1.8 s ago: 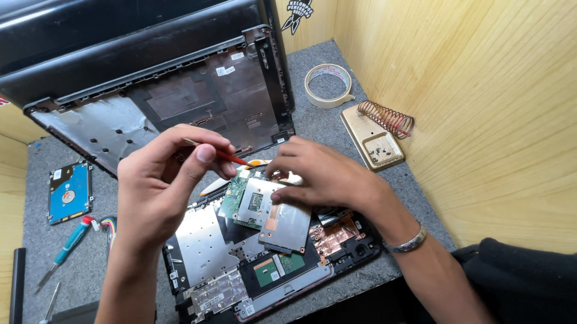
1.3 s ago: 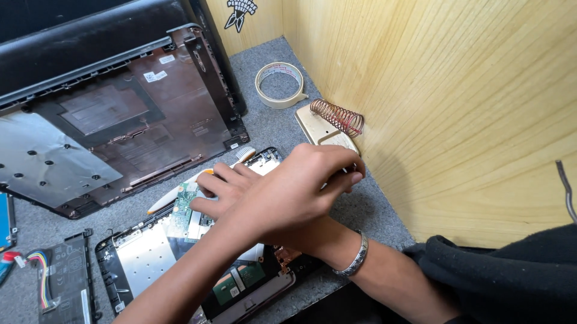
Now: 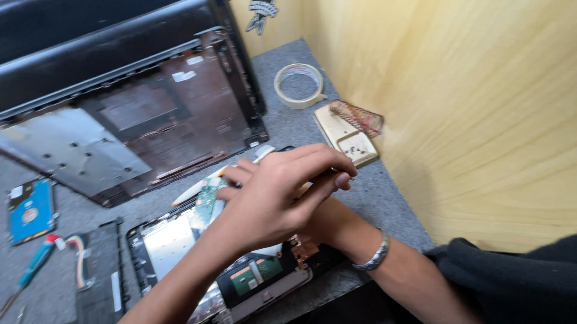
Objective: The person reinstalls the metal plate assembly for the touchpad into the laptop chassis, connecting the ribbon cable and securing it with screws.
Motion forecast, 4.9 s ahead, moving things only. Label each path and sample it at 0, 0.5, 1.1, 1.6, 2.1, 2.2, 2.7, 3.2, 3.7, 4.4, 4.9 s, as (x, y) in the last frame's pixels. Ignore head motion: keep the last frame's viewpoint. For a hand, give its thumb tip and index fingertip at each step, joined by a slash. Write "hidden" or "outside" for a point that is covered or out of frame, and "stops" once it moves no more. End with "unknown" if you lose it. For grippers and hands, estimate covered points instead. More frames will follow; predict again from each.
small red screwdriver: hidden (203, 193) (225, 198) (209, 205) (213, 202) (216, 201) (219, 199) stops
metal plate and green circuit board assembly: (211, 207) (239, 225) stops
left hand: (345, 178)/(350, 180) (186, 190)/(206, 187) (214, 199)/(233, 195) (198, 199)/(214, 201) (203, 201)/(219, 200) (206, 199)/(222, 199) (210, 198)/(226, 198) stops
right hand: (244, 200)/(235, 198) (257, 161)/(243, 158) (251, 163)/(245, 160) (242, 189)/(240, 185) (248, 191)/(245, 190) (250, 189)/(247, 188) (251, 188)/(246, 187) (258, 195)/(248, 198) (259, 196)/(248, 197) stops

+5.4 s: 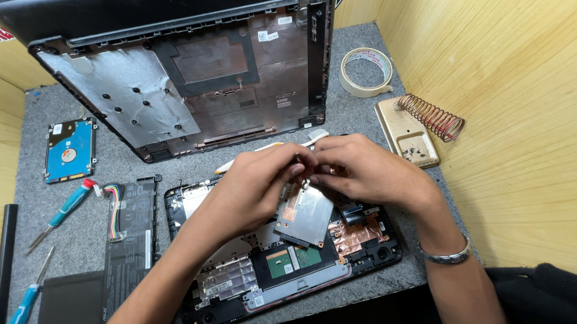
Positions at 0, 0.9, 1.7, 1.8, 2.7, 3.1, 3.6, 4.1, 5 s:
small red screwdriver: (300, 164) (312, 159) (309, 161) (307, 159) (306, 157) (304, 160) (302, 161) (300, 161) (295, 160)
left hand: (299, 166)/(310, 170) (312, 161)/(322, 167) (311, 165)/(312, 164) (311, 163)/(307, 164) (309, 162)/(312, 164) (307, 165)/(310, 165) (304, 164)/(307, 168) (304, 164)/(308, 164) (299, 160)/(304, 163)
right hand: (310, 181)/(313, 178) (309, 178)/(316, 177) (308, 179)/(312, 177) (311, 178)/(308, 176) (312, 174)/(302, 173) (311, 175)/(303, 174) (317, 181)/(308, 174) (311, 184)/(311, 177) (317, 180)/(305, 168)

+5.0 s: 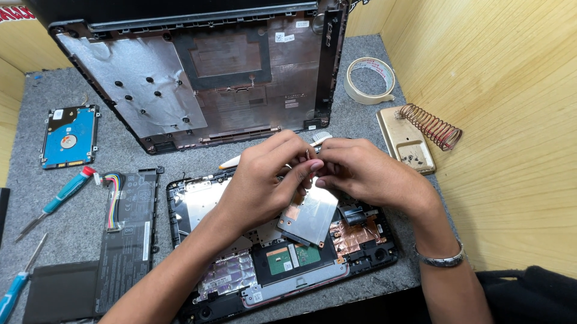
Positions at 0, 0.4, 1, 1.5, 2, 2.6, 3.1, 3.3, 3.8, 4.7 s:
small red screwdriver: (308, 158) (309, 159) (319, 161) (317, 158) (317, 161) (316, 159) (316, 159) (316, 160) (319, 169) (314, 167)
left hand: (312, 158)/(317, 162) (312, 161)/(317, 163) (320, 165)/(326, 168) (319, 162)/(325, 166) (319, 163)/(327, 166) (316, 160)/(325, 167) (315, 162)/(325, 167) (318, 163)/(326, 168) (329, 172)/(339, 166) (314, 152)/(323, 154)
right hand: (323, 181)/(312, 169) (322, 182)/(309, 170) (322, 182)/(312, 175) (324, 181)/(311, 169) (326, 181)/(310, 166) (323, 182)/(309, 171) (324, 182)/(312, 172) (322, 182)/(318, 177) (324, 180)/(335, 180) (320, 185)/(319, 178)

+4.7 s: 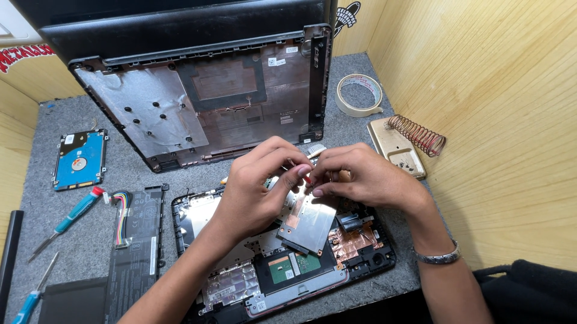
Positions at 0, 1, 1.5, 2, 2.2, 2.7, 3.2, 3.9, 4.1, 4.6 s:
small red screwdriver: (304, 176) (295, 168) (297, 156) (291, 165) (304, 175) (308, 173) stops
left hand: (303, 162)/(312, 163) (284, 157)/(296, 156) (274, 160)/(285, 155) (286, 157)/(294, 158) (310, 168)/(313, 170) (316, 169)/(322, 172) (312, 166)/(320, 171) (307, 163)/(318, 166) stops
right hand: (312, 193)/(311, 187) (312, 176)/(308, 171) (317, 151)/(312, 151) (315, 163)/(305, 145) (315, 183)/(307, 174) (320, 183)/(309, 181) (322, 185)/(313, 185) stops

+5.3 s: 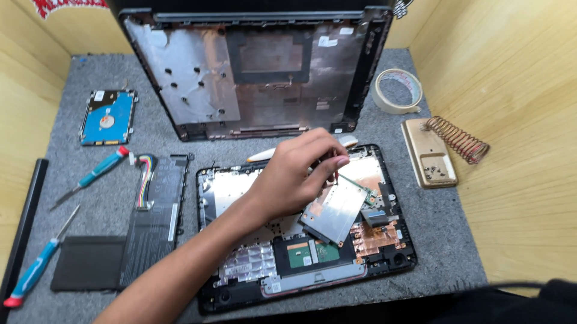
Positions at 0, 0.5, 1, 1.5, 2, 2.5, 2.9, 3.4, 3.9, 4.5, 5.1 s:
small red screwdriver: (334, 171) (330, 167) (330, 166) (335, 167) (337, 163) (337, 162) (340, 163) (346, 168) (347, 170) stops
left hand: (340, 152)/(346, 154) (335, 150)/(341, 153) (335, 151)/(341, 153) (341, 153)/(342, 157) (336, 143)/(341, 153) (338, 142)/(343, 151) (340, 143)/(346, 153) (343, 153)/(352, 159) (345, 158)/(357, 160) (346, 160)/(354, 163) (348, 163)/(355, 165)

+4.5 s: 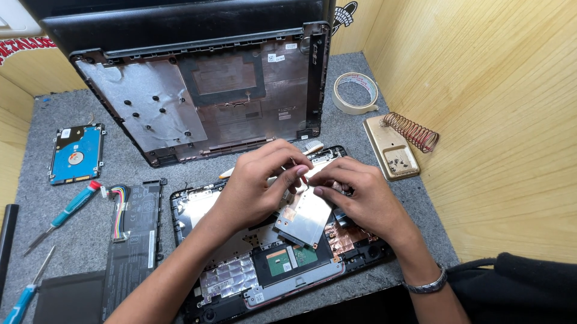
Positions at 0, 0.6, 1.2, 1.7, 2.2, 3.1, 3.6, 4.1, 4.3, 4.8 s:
small red screwdriver: (300, 176) (302, 176) (307, 169) (309, 168) (311, 166) (295, 153) (292, 158) (292, 156) (297, 162) (308, 168)
left hand: (301, 164)/(310, 165) (304, 166)/(311, 167) (311, 171)/(321, 165) (315, 177)/(331, 164) (309, 171)/(324, 157) (298, 157)/(299, 159) (293, 163)/(297, 160) (296, 160)/(302, 158) (300, 167)/(306, 166) (306, 172)/(317, 169)

